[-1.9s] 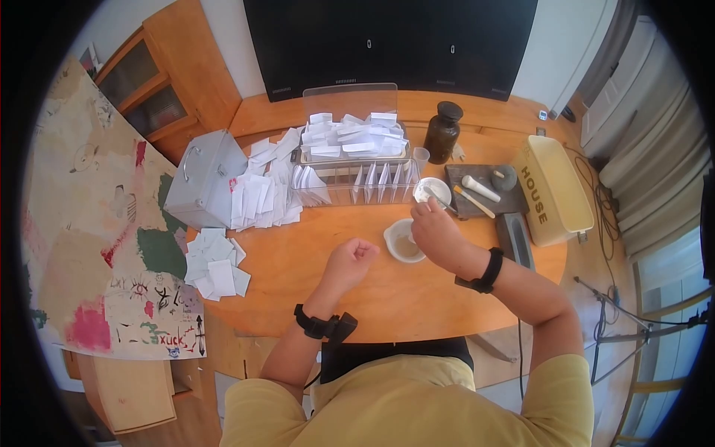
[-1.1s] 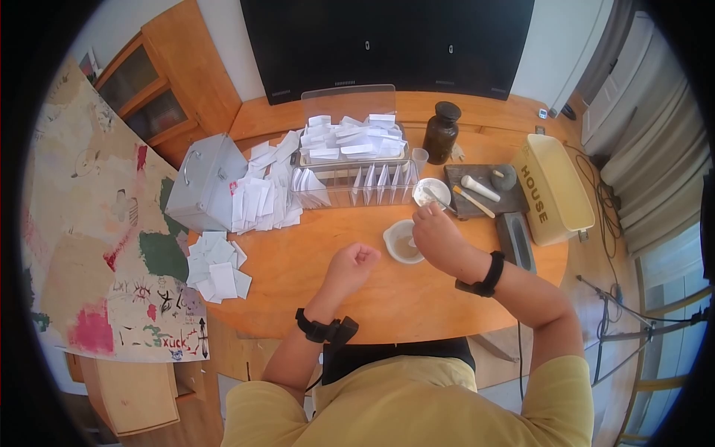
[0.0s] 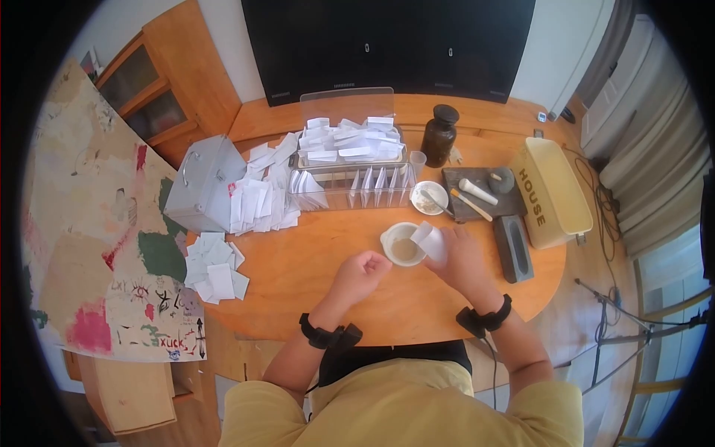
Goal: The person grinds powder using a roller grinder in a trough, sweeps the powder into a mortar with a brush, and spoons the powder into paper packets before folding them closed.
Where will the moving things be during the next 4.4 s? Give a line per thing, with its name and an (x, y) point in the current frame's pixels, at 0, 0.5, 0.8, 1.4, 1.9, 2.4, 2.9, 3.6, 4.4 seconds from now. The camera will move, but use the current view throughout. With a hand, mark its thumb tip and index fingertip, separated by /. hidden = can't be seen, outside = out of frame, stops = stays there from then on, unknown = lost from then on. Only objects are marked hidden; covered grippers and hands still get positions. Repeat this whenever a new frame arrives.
white paper packet: (429, 241) (348, 252) (247, 210) hidden hidden hidden hidden hidden hidden
white paper packet: (354, 188) (354, 188) (354, 188) (350, 174) (347, 162) (407, 233) (413, 240) (429, 241) (410, 242)
left hand: (389, 264)/(385, 265) (339, 260)/(337, 266) (238, 209)/(233, 216) (349, 183)/(346, 182) (344, 162)/(339, 166) (398, 225)/(394, 228) (405, 235)/(399, 230) (371, 232)/(366, 235) (366, 246)/(363, 249)
right hand: (428, 263)/(442, 236) (355, 287)/(384, 243) (390, 296)/(410, 263) (405, 301)/(420, 274) (404, 296)/(418, 267) (396, 254)/(418, 212) (407, 262)/(425, 228) (444, 243)/(439, 230) (423, 233)/(421, 229)

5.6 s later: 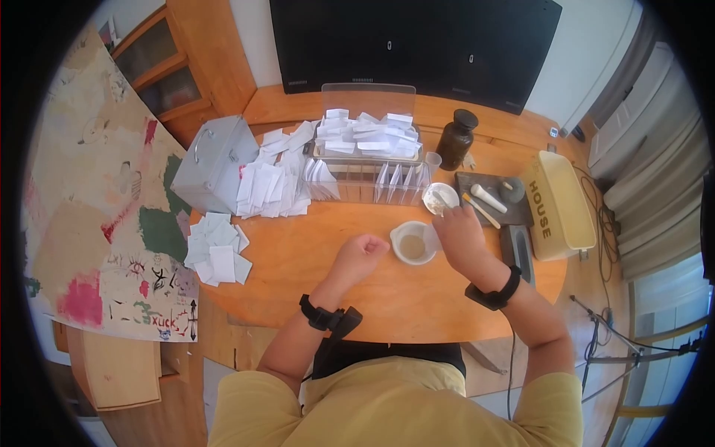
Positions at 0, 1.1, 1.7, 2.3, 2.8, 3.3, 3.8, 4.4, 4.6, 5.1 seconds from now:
white paper packet: (431, 238) (244, 179) hidden hidden hidden hidden hidden hidden hidden hidden
white paper packet: (381, 181) (381, 181) (381, 181) (383, 178) (428, 202) (433, 244) (426, 255) (440, 245) (425, 241) (418, 241)
left hand: (386, 247)/(381, 249) (235, 175)/(225, 177) (370, 174)/(363, 174) (380, 176)/(374, 176) (415, 199)/(410, 202) (436, 244)/(430, 228) (419, 252)/(415, 250) (385, 243)/(382, 245) (370, 255)/(369, 258) (364, 262)/(364, 264)
right hand: (448, 241)/(444, 225) (419, 293)/(449, 260) (426, 293)/(450, 266) (421, 289)/(434, 271) (426, 255)/(462, 221) (427, 262)/(448, 235) (422, 270)/(442, 242) (450, 251)/(452, 235) (439, 238)/(437, 230) (431, 234)/(430, 230)

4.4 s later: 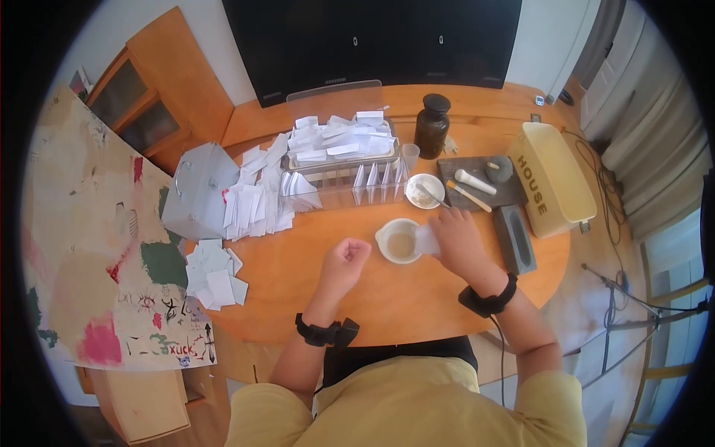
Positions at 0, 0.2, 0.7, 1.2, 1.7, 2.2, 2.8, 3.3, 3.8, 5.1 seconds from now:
white paper packet: (426, 240) (410, 238) (403, 239) (407, 239) (417, 240) (419, 251) (234, 205) hidden hidden hidden
white paper packet: (359, 183) (359, 183) (359, 183) (359, 183) (359, 183) (359, 183) (359, 183) (359, 183) (358, 178) (417, 254)
left hand: (367, 247)/(366, 249) (356, 261)/(356, 263) (352, 269)/(353, 270) (353, 268)/(355, 270) (362, 269)/(362, 270) (408, 277)/(401, 266) (223, 207)/(220, 216) (310, 178)/(307, 174) (352, 170)/(350, 173) (406, 249)/(402, 243)
right hand: (437, 246)/(436, 229) (424, 234)/(420, 226) (414, 230)/(413, 227) (416, 234)/(416, 225) (434, 238)/(426, 226) (401, 270)/(431, 243) (398, 300)/(423, 258) (407, 300)/(427, 264) (418, 298)/(438, 265) (417, 274)/(431, 239)

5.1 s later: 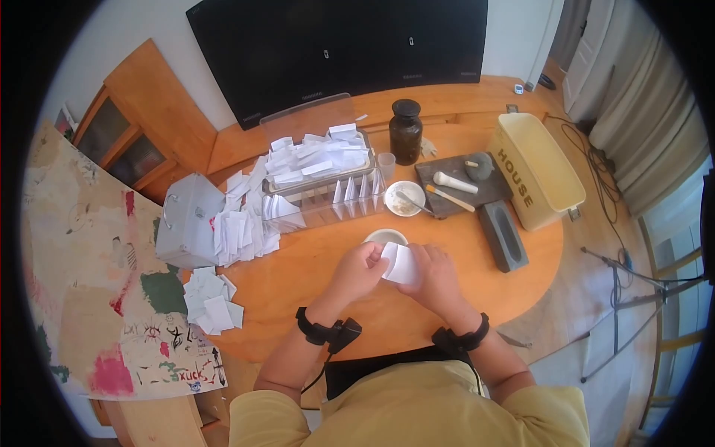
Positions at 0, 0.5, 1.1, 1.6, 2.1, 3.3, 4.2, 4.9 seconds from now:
white paper packet: (399, 264) (398, 274) (409, 284) (429, 267) (427, 265) (402, 242) (390, 252) (395, 252)
left hand: (387, 260)/(384, 255) (384, 271)/(380, 272) (373, 275)/(374, 276) (310, 280)/(316, 289) (309, 277)/(320, 290) (324, 282)/(333, 300) (325, 281)/(333, 299) unknown
right hand: (401, 283)/(411, 248) (403, 293)/(411, 258) (411, 302)/(421, 271) (429, 287)/(441, 257) (427, 284)/(438, 256) (421, 251)/(404, 225) (404, 246)/(398, 238) (411, 248)/(405, 238)

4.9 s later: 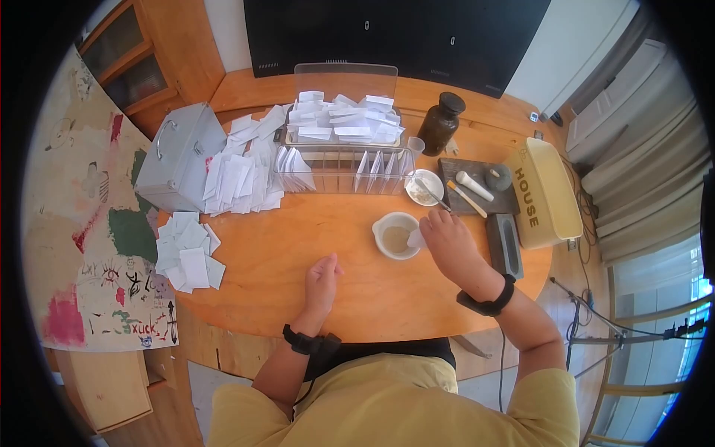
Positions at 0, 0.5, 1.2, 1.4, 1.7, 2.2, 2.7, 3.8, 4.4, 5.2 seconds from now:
white paper packet: (416, 239) (421, 240) (421, 241) (423, 242) (427, 247) (425, 263) (417, 268) (417, 274) (407, 268) (223, 170)
right hand: (434, 238)/(430, 227) (442, 244)/(436, 229) (443, 246)/(436, 226) (443, 249)/(438, 226) (426, 264)/(446, 236) (401, 278)/(431, 252) (400, 286)/(423, 266) (400, 287)/(429, 261) (391, 295)/(420, 262) (412, 294)/(437, 268)

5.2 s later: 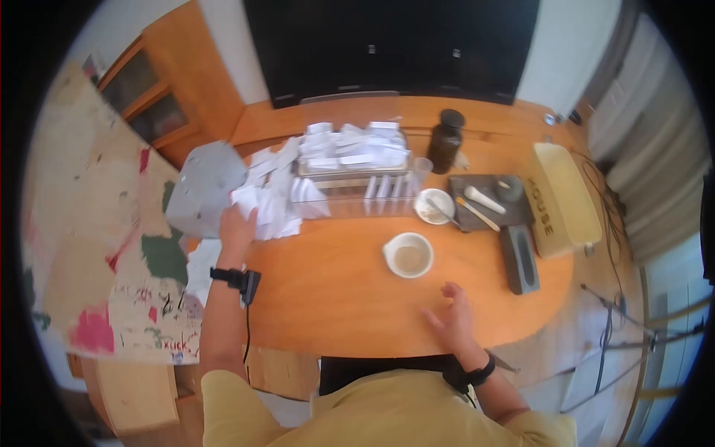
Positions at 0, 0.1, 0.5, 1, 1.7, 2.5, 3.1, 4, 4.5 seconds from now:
dark gray grinding trough: (520, 259) (520, 259) (520, 259) (520, 259) (518, 257) (511, 267) (499, 275) (479, 290) (479, 290)
left hand: (254, 210)/(238, 206) (259, 216)/(243, 214) (262, 218)/(250, 208) (367, 276)/(363, 296) (362, 274)/(360, 296) (364, 276)/(362, 298) (363, 276)/(361, 298) (361, 278)/(362, 296) (358, 275)/(360, 290)
right hand: (422, 311)/(446, 284) (429, 309)/(453, 284) (438, 302)/(463, 280) (491, 273)/(509, 262) (515, 274)/(536, 268) (504, 281)/(526, 278) (492, 293)/(515, 289) (378, 188)/(374, 185) (380, 173)/(376, 173)

